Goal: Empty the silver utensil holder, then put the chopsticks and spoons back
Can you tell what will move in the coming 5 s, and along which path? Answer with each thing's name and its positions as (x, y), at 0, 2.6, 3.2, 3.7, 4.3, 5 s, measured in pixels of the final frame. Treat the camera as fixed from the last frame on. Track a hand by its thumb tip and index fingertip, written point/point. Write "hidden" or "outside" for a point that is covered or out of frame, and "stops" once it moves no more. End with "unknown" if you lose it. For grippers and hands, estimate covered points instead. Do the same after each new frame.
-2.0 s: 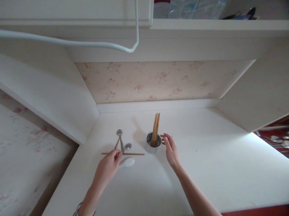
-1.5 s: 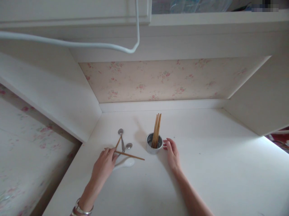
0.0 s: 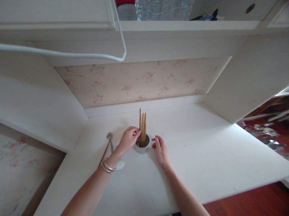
wooden chopstick: (104, 154) (126, 134) (149, 126) (145, 128) hidden hidden
long thin metal spoon: (105, 159) (105, 159) (105, 159) (105, 159) (111, 154) (114, 138)
left hand: (140, 131)/(141, 131) (139, 165)/(141, 166) (139, 163)/(141, 165) (139, 163)/(141, 165) (113, 155)/(113, 154) (116, 132)/(117, 134)
right hand: (157, 139)/(155, 137) (123, 147)/(120, 142) (146, 132)/(146, 129) (147, 134)/(147, 131) (156, 142)/(155, 140) (156, 143)/(154, 140)

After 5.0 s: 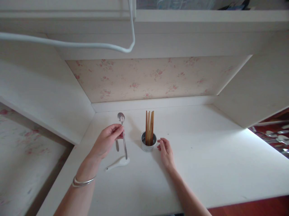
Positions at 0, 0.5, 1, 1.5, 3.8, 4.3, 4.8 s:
long thin metal spoon: (124, 135) (144, 132) stops
short metal spoon: (117, 144) (117, 144) (117, 144) (117, 144) (153, 129) (154, 138) (155, 138)
left hand: (124, 128)/(124, 131) (144, 127)/(144, 129) (145, 131)/(145, 132) (145, 137)/(145, 133) unknown
right hand: (162, 142)/(160, 139) (163, 141)/(161, 139) (161, 141)/(160, 140) (161, 142)/(160, 140) (148, 134)/(151, 130) (150, 137)/(154, 135) (150, 138)/(156, 132)

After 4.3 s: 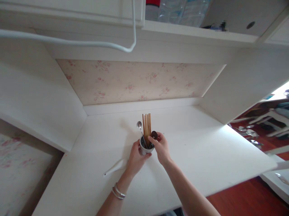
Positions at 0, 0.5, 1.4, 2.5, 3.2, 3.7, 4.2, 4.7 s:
silver utensil holder: (146, 147) (147, 147) (149, 147) (150, 148) (150, 148) (153, 148) (152, 148) (173, 125)
white ceramic spoon: (117, 166) (117, 166) (117, 166) (122, 165) (140, 137) (151, 142) (150, 145) (150, 145)
right hand: (150, 136)/(152, 135) (150, 138)/(154, 132) (146, 154)/(147, 140) (146, 154)/(147, 141) (146, 154)/(147, 140) (147, 154)/(148, 141) (146, 156)/(148, 138) (170, 126)/(172, 120)

